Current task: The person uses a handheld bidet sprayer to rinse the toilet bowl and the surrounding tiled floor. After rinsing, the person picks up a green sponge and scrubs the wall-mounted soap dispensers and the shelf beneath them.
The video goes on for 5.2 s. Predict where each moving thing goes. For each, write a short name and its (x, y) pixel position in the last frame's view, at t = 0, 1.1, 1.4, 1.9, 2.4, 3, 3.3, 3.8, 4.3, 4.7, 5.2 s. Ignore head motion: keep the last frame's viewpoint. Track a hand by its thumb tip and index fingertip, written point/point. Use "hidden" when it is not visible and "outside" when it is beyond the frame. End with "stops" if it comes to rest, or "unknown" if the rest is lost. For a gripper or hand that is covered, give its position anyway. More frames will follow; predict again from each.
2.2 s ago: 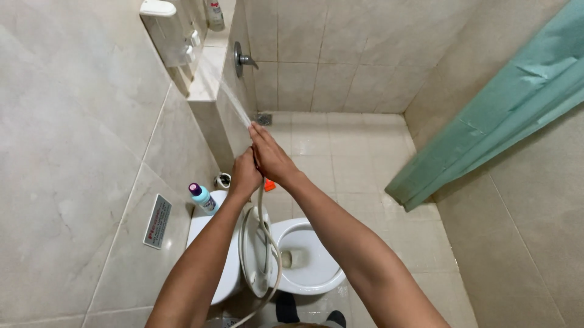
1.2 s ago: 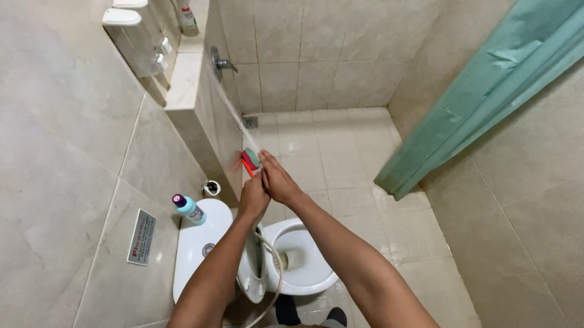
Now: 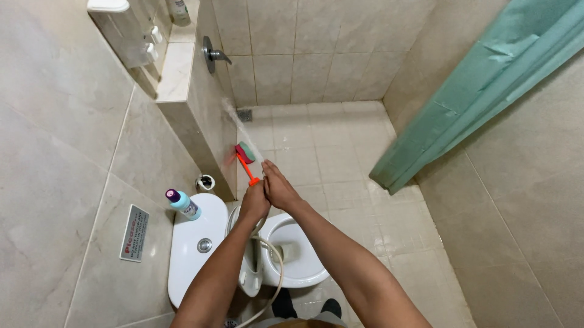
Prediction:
white handheld bidet sprayer: (265, 179) (262, 192) (260, 193) (264, 196) (330, 184) (433, 220) (443, 250) (439, 246) (451, 250) (447, 260) (447, 261)
left hand: (267, 191)/(267, 189) (269, 205)/(266, 202) (266, 209)/(264, 206) (268, 213)/(267, 210) (328, 194)/(325, 194) (425, 230)/(424, 226) (433, 259)/(434, 255) (433, 254)/(432, 251) (442, 261)/(444, 256) (440, 268)/(440, 264) (439, 270)/(441, 266)
right hand: (267, 178)/(264, 162) (265, 189)/(260, 177) (261, 192)/(256, 181) (265, 195)/(261, 183) (332, 184)/(335, 168) (438, 220)/(451, 207) (447, 252)/(464, 241) (442, 247)/(459, 236) (453, 253)/(470, 242) (451, 262)/(468, 252) (450, 264)/(466, 254)

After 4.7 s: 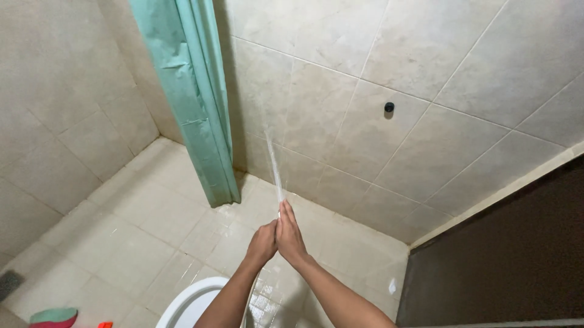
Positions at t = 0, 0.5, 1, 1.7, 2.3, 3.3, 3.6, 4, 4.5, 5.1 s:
white handheld bidet sprayer: (278, 219) (280, 219) (278, 221) (295, 215) (299, 217) (272, 215) (231, 213) (179, 230) (153, 241) (205, 224)
left hand: (280, 229)/(279, 225) (282, 230)/(282, 224) (281, 231)/(279, 227) (297, 229)/(297, 223) (302, 228)/(300, 225) (275, 228)/(274, 221) (236, 223)/(236, 219) (184, 242)/(184, 235) (157, 252)/(158, 248) (207, 238)/(208, 229)
right hand: (280, 219)/(282, 202) (282, 220)/(283, 203) (279, 222)/(280, 206) (297, 217)/(299, 202) (301, 218)/(304, 202) (273, 216)/(274, 200) (233, 214)/(231, 196) (181, 231)/(175, 211) (154, 242)/(148, 219) (206, 226)/(205, 205)

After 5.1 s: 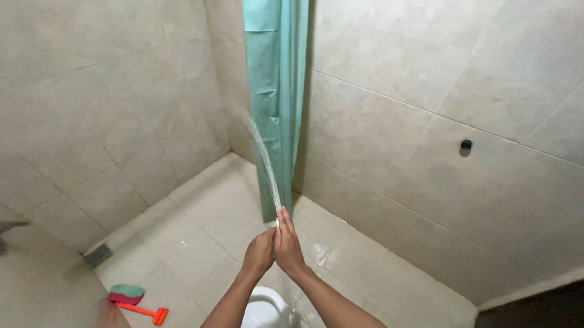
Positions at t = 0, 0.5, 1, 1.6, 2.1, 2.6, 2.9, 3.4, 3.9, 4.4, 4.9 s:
white handheld bidet sprayer: (277, 226) (322, 235) (296, 238) (302, 214) (317, 204) (283, 199) (312, 197) (297, 193) (306, 204) (301, 224) (292, 225)
left hand: (277, 239)/(279, 231) (321, 245)/(324, 239) (297, 248)/(297, 243) (300, 224)/(302, 221) (317, 215)/(319, 209) (283, 211)/(285, 204) (314, 210)/(315, 205) (299, 208)/(302, 199) (306, 218)/(310, 208) (305, 234)/(305, 229) (295, 237)/(297, 231)
right hand: (278, 227)/(279, 209) (324, 236)/(327, 219) (298, 238)/(299, 221) (302, 215)/(305, 196) (319, 205)/(321, 186) (284, 201)/(286, 181) (315, 198)/(317, 180) (299, 197)/(302, 176) (309, 209)/(311, 190) (304, 223)/(304, 208) (295, 228)/(294, 211)

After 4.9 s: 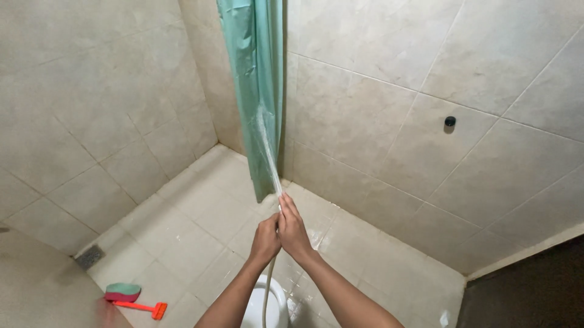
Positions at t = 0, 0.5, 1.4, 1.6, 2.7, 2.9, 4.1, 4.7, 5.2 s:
white handheld bidet sprayer: (279, 211) (246, 219) (244, 216) (244, 215) (220, 238) (200, 264) (277, 210) (262, 221) (256, 258)
left hand: (283, 223)/(285, 217) (250, 229)/(252, 225) (247, 225)/(248, 218) (248, 223)/(250, 217) (227, 247)/(227, 242) (209, 270)/(209, 265) (281, 216)/(280, 215) (272, 229)/(268, 227) (262, 260)/(255, 253)
right hand: (283, 214)/(280, 197) (250, 221)/(243, 202) (246, 216)/(240, 198) (247, 213)/(241, 195) (222, 236)/(210, 221) (203, 260)/(187, 246) (280, 209)/(273, 193) (264, 219)/(257, 204) (258, 253)/(246, 243)

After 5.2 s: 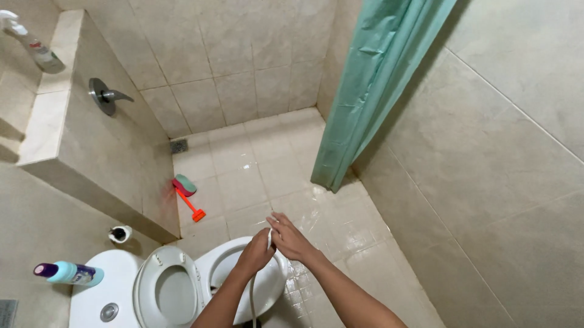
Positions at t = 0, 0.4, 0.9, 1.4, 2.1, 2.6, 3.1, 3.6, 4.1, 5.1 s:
white handheld bidet sprayer: (270, 237) (248, 254) (214, 261) (187, 285) outside outside outside stops
left hand: (275, 242)/(273, 232) (251, 262)/(247, 245) (216, 266)/(216, 256) (189, 292)/(184, 288) outside outside outside outside outside outside
right hand: (274, 234)/(270, 218) (252, 259)/(242, 236) (215, 271)/(213, 255) (186, 294)/(197, 280) outside outside outside outside outside outside

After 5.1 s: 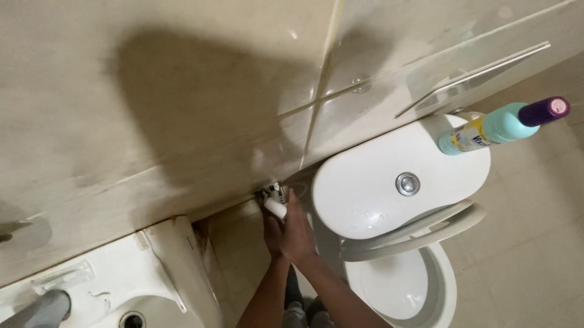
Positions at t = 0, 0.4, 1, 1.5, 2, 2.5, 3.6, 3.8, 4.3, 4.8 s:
left hand: (277, 213)/(267, 202) (294, 216)/(271, 200) (355, 277)/(348, 255) outside/(500, 308) outside unknown
right hand: (271, 220)/(294, 188) (282, 228)/(302, 201) (370, 300)/(378, 279) outside outside unknown

